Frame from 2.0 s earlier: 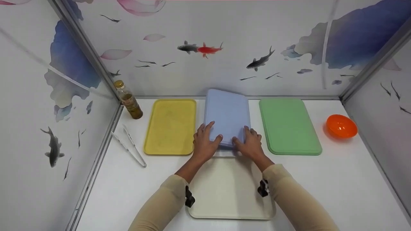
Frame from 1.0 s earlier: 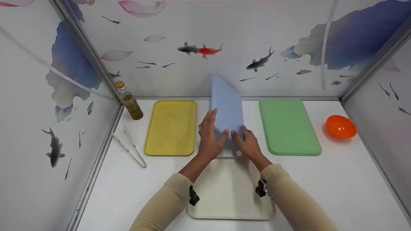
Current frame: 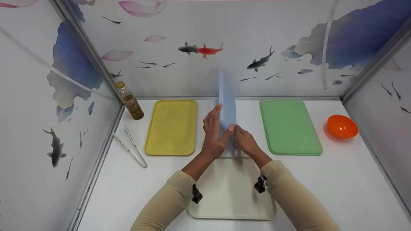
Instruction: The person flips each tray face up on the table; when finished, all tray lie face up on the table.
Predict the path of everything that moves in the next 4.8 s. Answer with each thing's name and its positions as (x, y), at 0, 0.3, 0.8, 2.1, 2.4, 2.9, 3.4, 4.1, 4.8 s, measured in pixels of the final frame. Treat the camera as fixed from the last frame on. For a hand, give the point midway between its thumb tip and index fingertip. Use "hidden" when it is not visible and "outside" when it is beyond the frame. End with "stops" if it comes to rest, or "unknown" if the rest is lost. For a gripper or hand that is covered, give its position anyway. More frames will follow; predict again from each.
blue tray: (227, 105) (228, 104) (230, 105) (238, 106) (240, 104) (239, 102) (234, 104) (233, 112) (227, 120)
left hand: (229, 116) (230, 115) (230, 113) (241, 119) (243, 120) (243, 118) (239, 122) (234, 131) (226, 138)
right hand: (236, 125) (235, 112) (231, 99) (240, 103) (247, 102) (256, 101) (252, 108) (248, 127) (243, 134)

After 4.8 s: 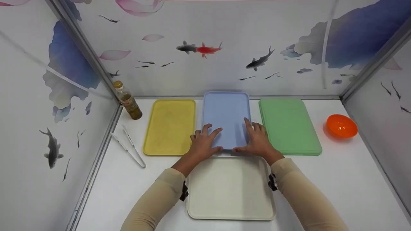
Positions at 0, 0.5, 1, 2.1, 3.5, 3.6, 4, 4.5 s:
left hand: (225, 138) (225, 141) (224, 142) (224, 144) (225, 145) (224, 145) (225, 143) (249, 132)
right hand: (242, 134) (241, 137) (239, 140) (237, 142) (238, 143) (238, 143) (243, 140) (273, 134)

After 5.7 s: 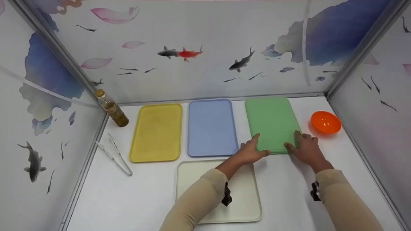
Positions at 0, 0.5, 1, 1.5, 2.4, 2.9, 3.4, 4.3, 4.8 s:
green tray: (274, 125) (274, 125) (270, 124) (271, 117) (268, 112) (271, 109) (276, 115) (266, 116) (269, 117)
left hand: (266, 142) (269, 145) (268, 145) (270, 139) (276, 132) (286, 130) (293, 134) (279, 130) (272, 133)
right hand: (292, 139) (293, 138) (291, 136) (289, 134) (281, 131) (275, 135) unknown

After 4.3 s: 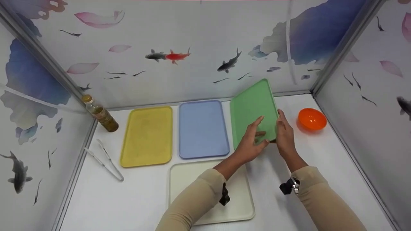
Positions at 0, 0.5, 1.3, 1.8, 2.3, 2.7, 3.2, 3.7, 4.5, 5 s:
green tray: (255, 115) (258, 116) (259, 111) (256, 112) (256, 116) (255, 121) stops
left hand: (268, 128) (261, 131) (254, 129) (252, 132) (253, 134) (253, 137) unknown
right hand: (281, 113) (287, 115) (291, 115) (277, 121) (271, 133) (273, 135) stops

